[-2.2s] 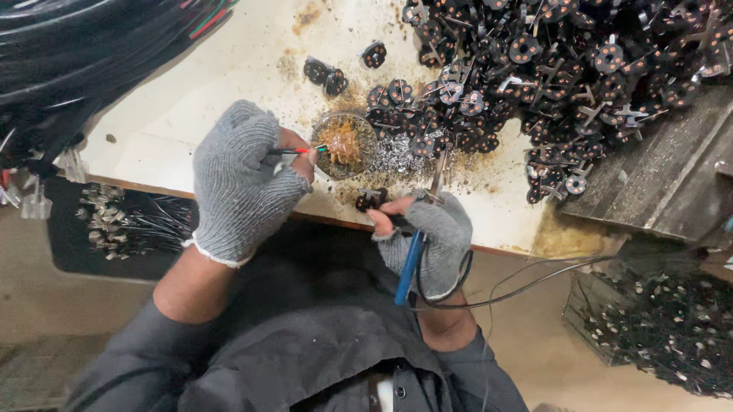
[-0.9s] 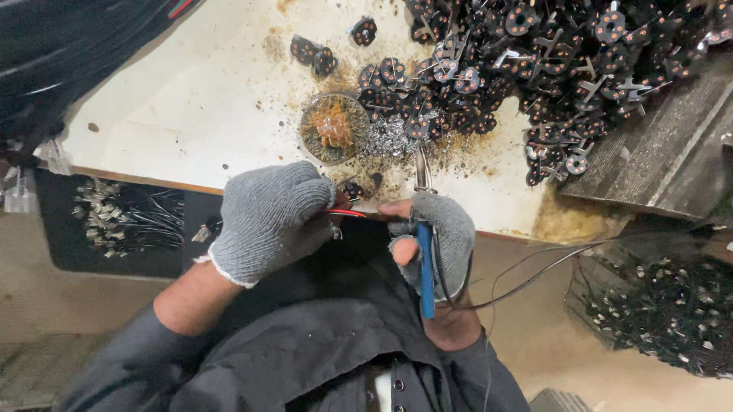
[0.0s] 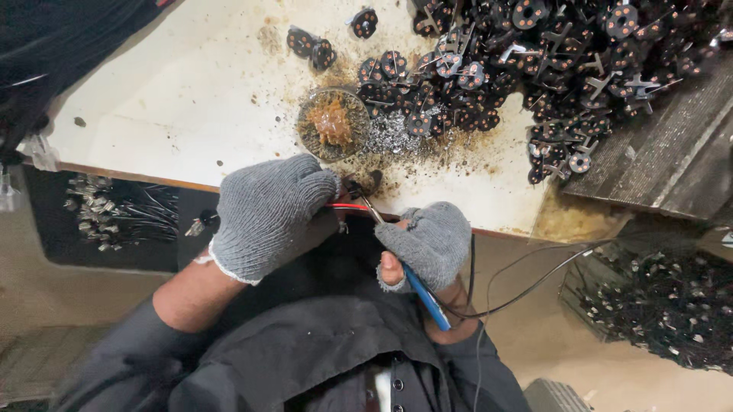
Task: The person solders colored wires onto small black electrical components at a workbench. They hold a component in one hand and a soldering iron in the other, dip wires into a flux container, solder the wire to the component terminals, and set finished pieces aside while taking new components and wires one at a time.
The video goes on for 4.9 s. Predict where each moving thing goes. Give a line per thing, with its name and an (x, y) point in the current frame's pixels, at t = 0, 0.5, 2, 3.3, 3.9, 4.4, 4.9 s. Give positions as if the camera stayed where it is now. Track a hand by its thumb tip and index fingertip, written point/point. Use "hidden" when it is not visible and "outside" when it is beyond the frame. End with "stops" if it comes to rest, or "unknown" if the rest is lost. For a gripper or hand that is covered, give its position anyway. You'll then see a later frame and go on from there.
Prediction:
blue-handled soldering iron: (401, 259) (395, 256) (395, 260) (412, 205) (428, 231) (440, 228) (433, 225)
black cable with red and green wires: (334, 205) (331, 204) (329, 206) (334, 204) (329, 225) (352, 213) (352, 214)
round black plug insert: (352, 188) (348, 185) (348, 187) (346, 185) (360, 202) (366, 185) (365, 187)
left hand: (337, 220)/(330, 196) (337, 217)/(325, 196) (333, 217)/(325, 195) (334, 214)/(328, 192) (344, 244)/(340, 208) (355, 225)/(344, 216) (347, 227)/(341, 219)
right hand: (377, 252)/(378, 235) (373, 250)/(374, 234) (368, 252)/(372, 234) (360, 207)/(400, 183) (373, 219)/(380, 217) (376, 239)/(385, 219) (371, 226)/(402, 214)

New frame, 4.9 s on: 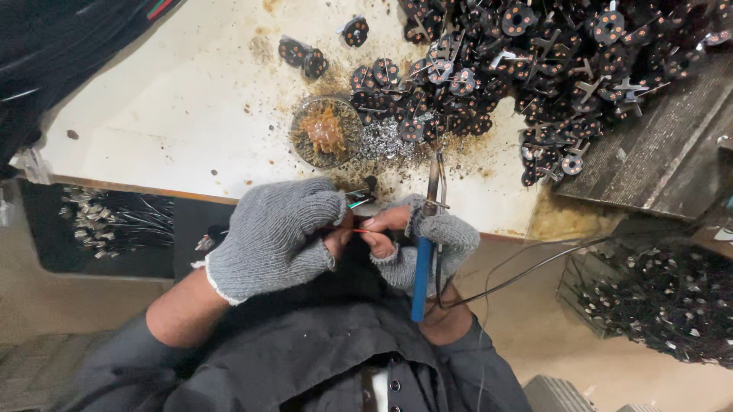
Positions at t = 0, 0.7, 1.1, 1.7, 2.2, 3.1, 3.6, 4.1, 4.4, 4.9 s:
blue-handled soldering iron: (427, 235) (446, 246) (446, 216) (439, 226) (434, 255) (389, 229) (387, 230) (397, 251) (393, 268) (384, 265)
black cable with red and green wires: (346, 224) (259, 194) (249, 110) (230, 131) (324, 254) (334, 212) (335, 212) (330, 207) (332, 204) (330, 201)
round black plug insert: (359, 198) (268, 144) (268, 61) (247, 74) (363, 233) (342, 204) (341, 204) (340, 203) (340, 199) (337, 196)
left hand: (342, 238)/(335, 230) (292, 204)/(267, 216) (283, 128)/(263, 126) (285, 148)/(255, 149) (344, 288)/(327, 278) (328, 231)/(319, 216) (331, 227)/(318, 215) (331, 223)/(319, 211) stops
right hand: (366, 236)/(396, 223) (374, 230)/(424, 228) (392, 202)/(446, 205) (387, 207)/(439, 209) (361, 250)/(379, 220) (345, 223)/(357, 205) (345, 223)/(357, 204) (358, 274)/(375, 223) (368, 258)/(372, 243) (363, 255)/(363, 238)

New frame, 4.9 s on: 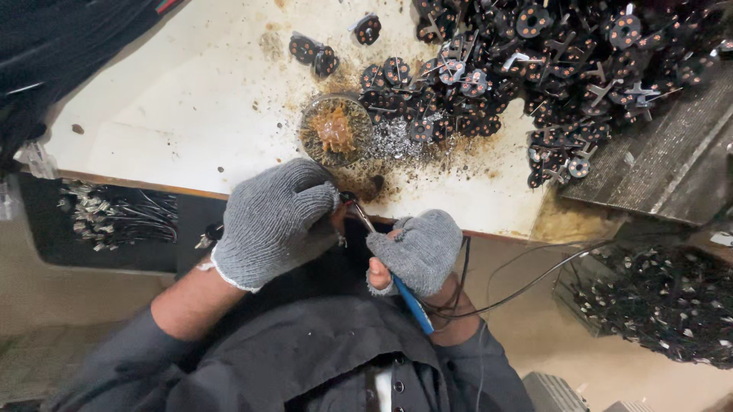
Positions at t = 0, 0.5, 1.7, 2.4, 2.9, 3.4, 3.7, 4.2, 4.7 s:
blue-handled soldering iron: (392, 268) (390, 270) (396, 273) (394, 272) (432, 247) (423, 238) (407, 234) (433, 228) (409, 227)
right hand: (371, 257)/(371, 240) (374, 261)/(374, 247) (374, 265)/(378, 251) (372, 265)/(374, 248) (396, 262)/(413, 217) (376, 233)/(388, 215) (359, 222)/(376, 210) (379, 223)/(427, 212) (364, 217)/(365, 205)

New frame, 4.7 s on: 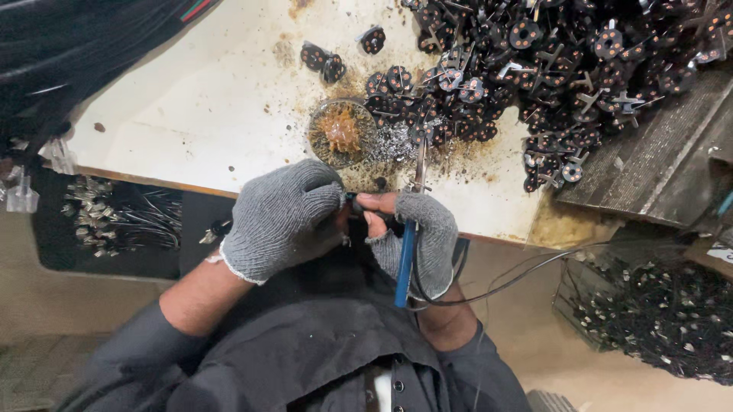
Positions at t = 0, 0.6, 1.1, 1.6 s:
blue-handled soldering iron: (411, 221) (410, 222) (410, 223) (434, 238)
black cable with red and green wires: (344, 203) (344, 202) (313, 212) hidden
round black plug insert: (354, 203) (352, 203) (357, 202) (373, 229)
left hand: (341, 223)/(334, 204) (340, 224)/(333, 204) (297, 236)/(297, 198) (385, 128)/(402, 60)
right hand: (369, 211)/(369, 200) (366, 211)/(372, 203) (371, 210)/(373, 200) (394, 238)/(417, 218)

